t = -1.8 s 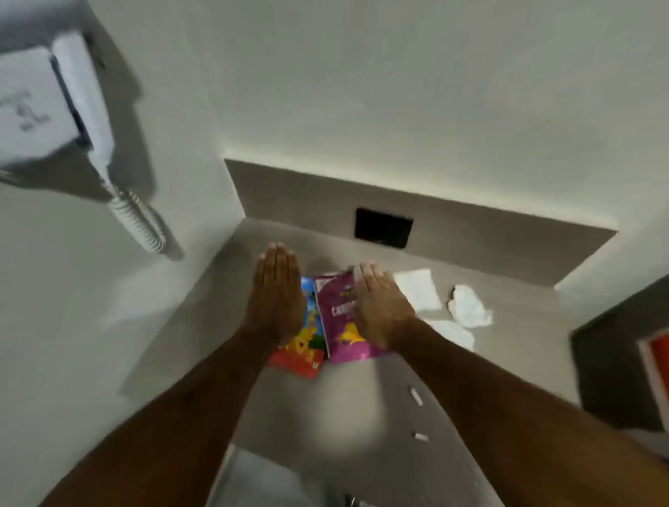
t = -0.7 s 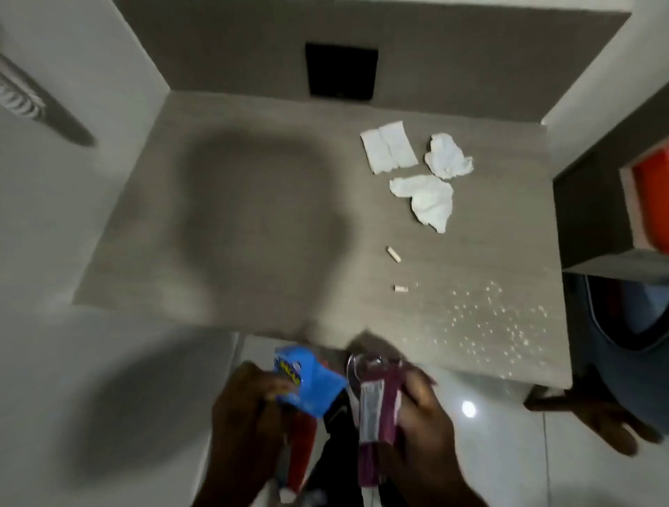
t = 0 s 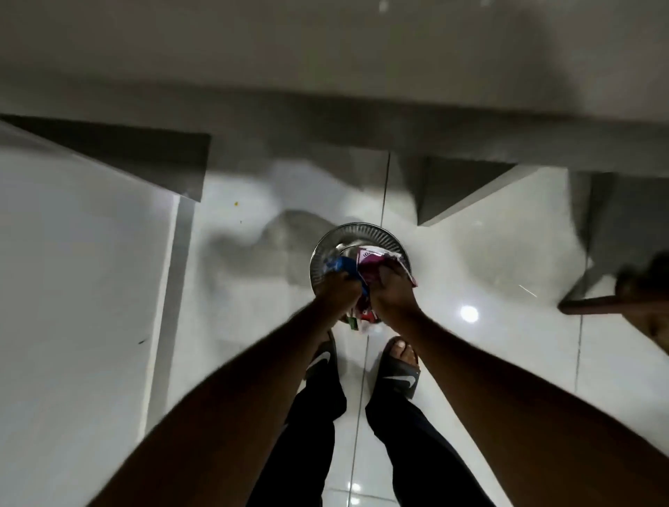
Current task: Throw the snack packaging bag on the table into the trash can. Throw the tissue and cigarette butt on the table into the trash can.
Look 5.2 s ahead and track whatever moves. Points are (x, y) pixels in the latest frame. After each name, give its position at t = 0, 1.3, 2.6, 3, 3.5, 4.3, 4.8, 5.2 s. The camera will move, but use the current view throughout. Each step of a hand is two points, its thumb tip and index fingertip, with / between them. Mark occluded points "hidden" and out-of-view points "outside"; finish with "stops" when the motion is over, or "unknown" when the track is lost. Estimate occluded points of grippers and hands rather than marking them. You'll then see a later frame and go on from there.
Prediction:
white tissues: hidden outside (401, 27) (352, 296) (359, 278) (356, 259) stops

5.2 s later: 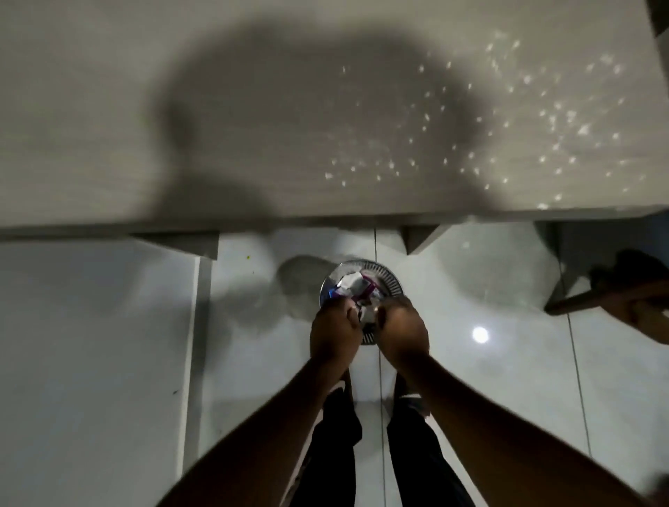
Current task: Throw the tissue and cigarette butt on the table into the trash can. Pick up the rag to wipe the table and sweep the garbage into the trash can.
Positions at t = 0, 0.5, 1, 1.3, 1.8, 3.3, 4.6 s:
pink-red rag: outside outside outside outside outside (422, 350) outside
metal mesh trash can: (361, 297) (361, 297) (361, 297) (361, 297) (361, 297) (361, 297) (464, 366)
left hand: (350, 313)/(353, 316) (366, 304)/(359, 272) unknown
right hand: (379, 315)/(380, 312) (393, 308)/(403, 285) unknown

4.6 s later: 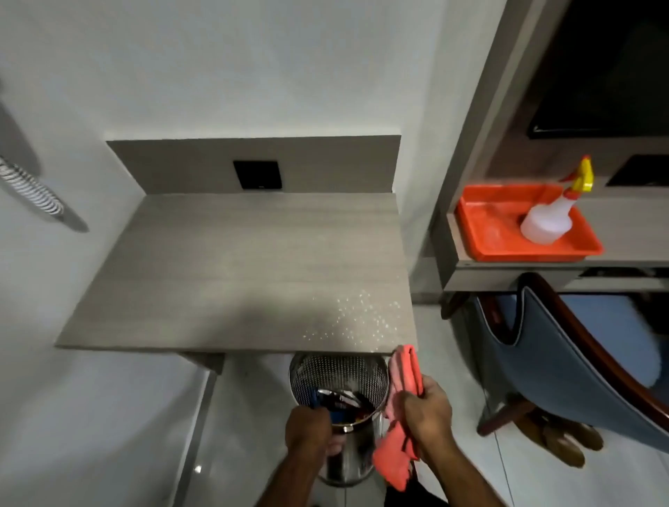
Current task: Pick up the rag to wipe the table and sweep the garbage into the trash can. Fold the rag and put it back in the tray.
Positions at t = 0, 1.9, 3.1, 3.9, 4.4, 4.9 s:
pink-red rag: (400, 416) (306, 421) (341, 415) (363, 355) (468, 247) (499, 207)
metal mesh trash can: (340, 402) (314, 407) (340, 430) (346, 473) hidden hidden
left hand: (323, 413)/(330, 423) (282, 444)/(283, 448) (318, 434)/(321, 443) (376, 348)/(372, 347) (460, 203)/(461, 199) (491, 190)/(491, 168)
right hand: (404, 402)/(400, 385) (318, 422)/(298, 412) (355, 425)/(348, 408) (330, 405)/(372, 336) (475, 277)/(487, 272) (512, 217)/(527, 207)

